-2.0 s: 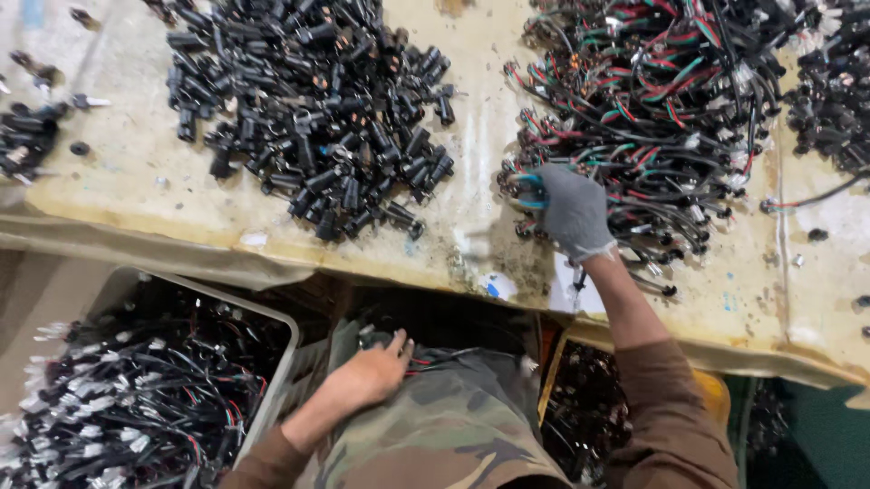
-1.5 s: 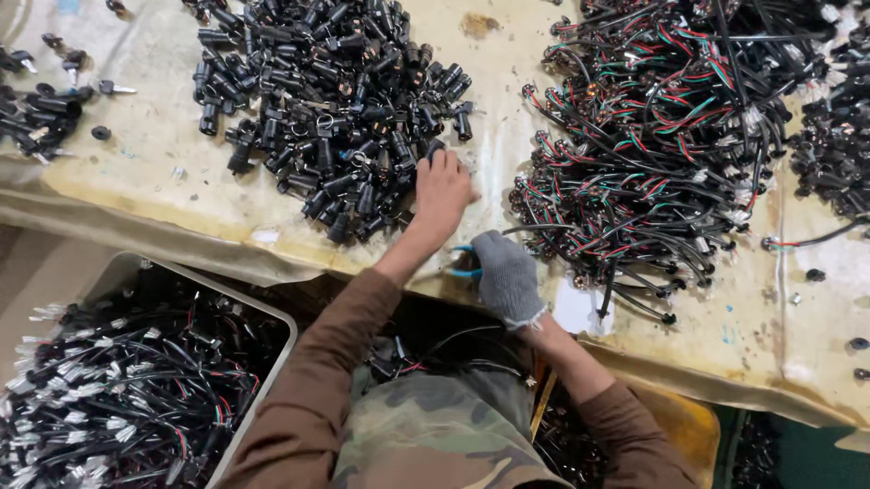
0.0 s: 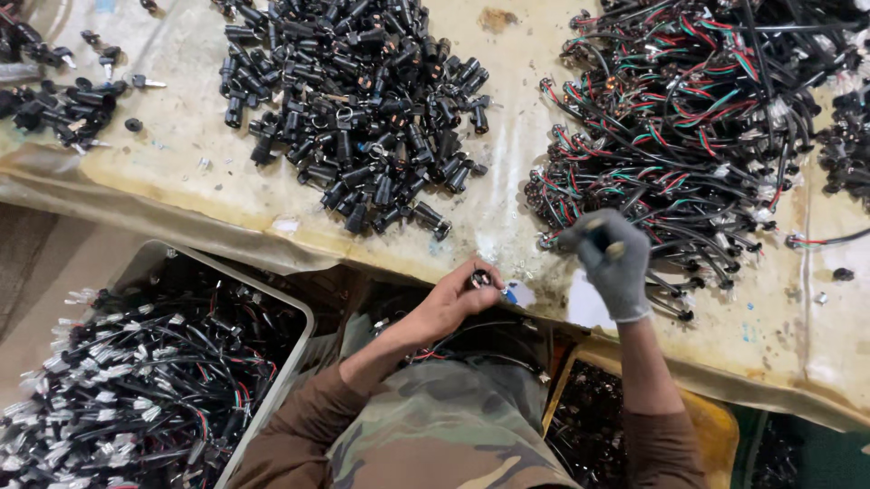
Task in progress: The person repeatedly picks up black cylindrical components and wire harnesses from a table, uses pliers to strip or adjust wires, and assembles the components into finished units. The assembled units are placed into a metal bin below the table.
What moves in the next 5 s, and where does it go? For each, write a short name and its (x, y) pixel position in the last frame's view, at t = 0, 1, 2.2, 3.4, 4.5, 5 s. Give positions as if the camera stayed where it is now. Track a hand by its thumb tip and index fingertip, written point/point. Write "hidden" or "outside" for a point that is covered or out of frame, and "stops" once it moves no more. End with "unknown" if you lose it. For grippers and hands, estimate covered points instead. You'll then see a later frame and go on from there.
teal-handled pliers: (601, 240) (621, 346) (667, 198) (550, 272) (592, 328) (585, 185)
black lock cylinder: (478, 280) (511, 383) hidden hidden hidden hidden
wire harness: (560, 240) (509, 294) (477, 330) hidden hidden hidden
black lock cylinder: hidden hidden hidden (483, 323) (501, 377) (423, 352)
wire harness: hidden hidden hidden (550, 222) (493, 298) (481, 329)
left hand: (490, 296)/(494, 290) (523, 405)/(524, 379) (476, 164)/(461, 136) (507, 339)/(507, 318) (506, 403)/(505, 385) (444, 377)/(445, 340)
right hand: (571, 236)/(585, 231) (629, 369)/(582, 373) (637, 185)/(627, 195) (529, 278)/(536, 268) (593, 323)/(561, 343) (580, 172)/(590, 177)

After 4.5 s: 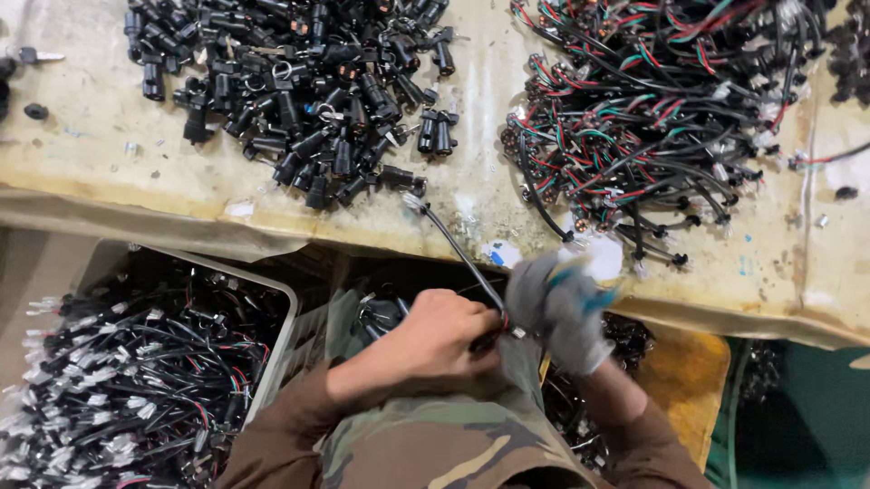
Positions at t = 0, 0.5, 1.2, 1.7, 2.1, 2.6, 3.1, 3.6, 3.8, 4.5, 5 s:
teal-handled pliers: (578, 283) (568, 114) (625, 58) (551, 116) (534, 170) (583, 162) (492, 243) (498, 222) (524, 227) (602, 329) (558, 283)
black lock cylinder: (484, 340) (406, 315) hidden hidden hidden hidden hidden hidden hidden hidden hidden
wire harness: (465, 261) (463, 287) (466, 279) (466, 279) hidden hidden hidden hidden hidden hidden hidden
black lock cylinder: (443, 134) (443, 134) (420, 133) (430, 206) (491, 194) (500, 187) (431, 229) (463, 253) (457, 270) (481, 342) (471, 340)
wire harness with bare end: hidden hidden hidden (520, 189) (521, 224) (521, 224) (475, 202) stops
left hand: (490, 366)/(488, 347) (431, 337)/(428, 299) (443, 145)/(430, 127) (454, 210)/(451, 200) (516, 194)/(508, 193) (520, 189)/(517, 184) (426, 221)/(447, 221) (479, 264)/(483, 246) (488, 282)/(494, 262) (501, 348)/(495, 329) (487, 354)/(485, 331)
right hand: (578, 278)/(545, 300) (561, 99)/(573, 104) (571, 98)/(574, 93) (535, 130)/(534, 135) (512, 175)/(516, 161) (564, 152)/(552, 151) (492, 243)/(497, 225) (499, 232)/(501, 210) (497, 238)/(511, 224) (569, 313)/(553, 319) (528, 285)/(524, 302)

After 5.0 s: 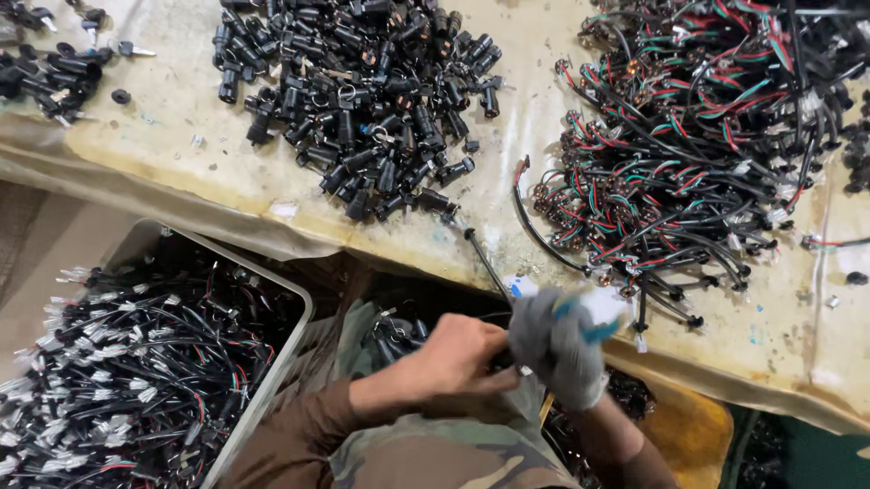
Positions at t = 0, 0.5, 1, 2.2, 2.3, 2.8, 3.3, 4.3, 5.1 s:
teal-handled pliers: (587, 316) (531, 146) (813, 199) (539, 323) (537, 313) (632, 337) (651, 353) (653, 250) (541, 231)
black lock cylinder: (500, 360) (415, 327) hidden hidden hidden hidden hidden hidden hidden
wire harness with bare end: (534, 235) (542, 229) (622, 210) hidden hidden hidden hidden hidden hidden
wire harness: (489, 272) (472, 319) (477, 316) hidden hidden hidden hidden hidden hidden
black lock cylinder: (435, 202) (435, 202) (455, 201) (498, 321) (499, 318) (528, 382) (530, 374) (430, 327) hidden
wire harness: hidden hidden hidden (475, 269) (499, 273) (521, 321) (527, 340) (482, 347) hidden
left hand: (507, 380)/(506, 357) (419, 362)/(433, 329) (469, 177)/(458, 160) (509, 345)/(515, 323) (503, 333)/(503, 315) (534, 400)/(540, 375) (535, 391)/(538, 371) (428, 363)/(451, 330) (441, 205)/(444, 183)
right hand: (560, 315)/(551, 332) (524, 157)/(543, 159) (666, 195)/(686, 176) (525, 322)/(522, 303) (514, 315)/(512, 299) (658, 345)/(601, 355) (634, 346)/(599, 362) (644, 237)/(657, 224) (525, 234)/(540, 227)

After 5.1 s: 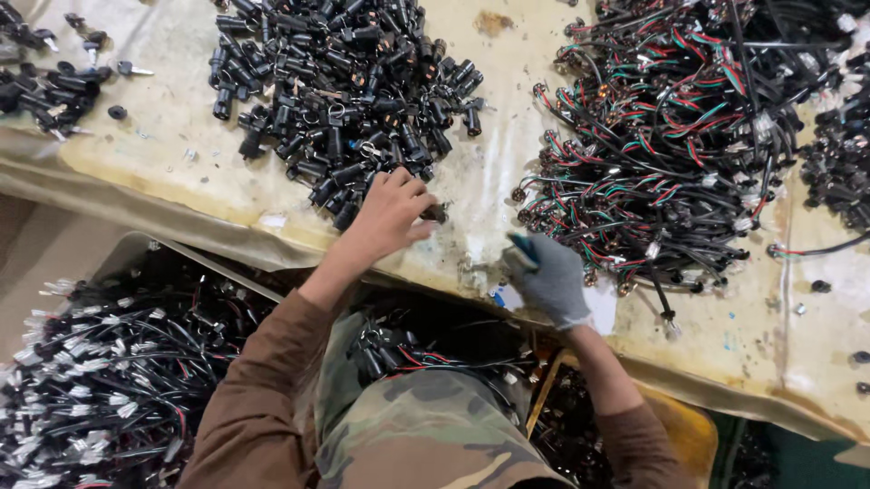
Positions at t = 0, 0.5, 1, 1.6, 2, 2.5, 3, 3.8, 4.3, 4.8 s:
teal-handled pliers: (522, 251) (521, 257) (538, 267) (606, 338) (514, 323) (612, 380) (569, 180) (510, 260) (532, 243) (552, 283)
black lock cylinder: (430, 211) (475, 293) (480, 322) (481, 327) (468, 322) (491, 378) (413, 344) hidden hidden hidden
wire harness: hidden hidden hidden (578, 203) (508, 255) (516, 304) (477, 379) hidden hidden hidden
black lock cylinder: hidden hidden hidden hidden hidden hidden hidden (433, 189) (478, 297) (472, 296)
left hand: (426, 228)/(428, 207) (466, 288)/(486, 295) (487, 336)/(495, 327) (499, 355)/(503, 338) (483, 343)/(480, 318) (512, 398)/(516, 372) (423, 378)/(439, 354) (442, 203)/(429, 184) (485, 327)/(492, 301) (481, 305)/(486, 303)
right hand: (507, 255)/(521, 248) (533, 272)/(530, 244) (537, 273)/(547, 258) (557, 338)/(553, 305) (481, 314)/(496, 305) (587, 374)/(563, 392) (559, 188)/(582, 187) (518, 274)/(523, 250) (525, 245)/(536, 240) (520, 285)/(533, 276)

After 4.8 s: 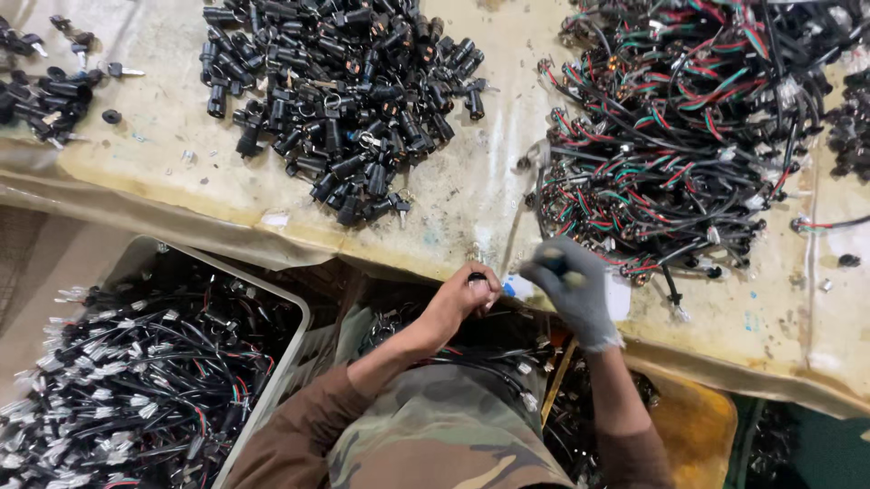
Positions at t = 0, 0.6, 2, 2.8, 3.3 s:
teal-handled pliers: (560, 268) (515, 313) (506, 243) (569, 225) (524, 323)
black lock cylinder: (477, 284) (476, 315) hidden hidden hidden
wire harness: (534, 204) (512, 247) hidden hidden hidden
black lock cylinder: hidden hidden (450, 107) (474, 270) (485, 323)
wire harness: hidden hidden hidden (563, 193) (474, 236)
left hand: (487, 293)/(492, 290) (495, 334)/(491, 309) (454, 144)/(462, 136) (469, 254)/(485, 266) (490, 351)/(497, 326)
right hand: (527, 271)/(540, 261) (495, 310)/(504, 294) (499, 250)/(513, 236) (542, 221)/(548, 218) (505, 333)/(499, 312)

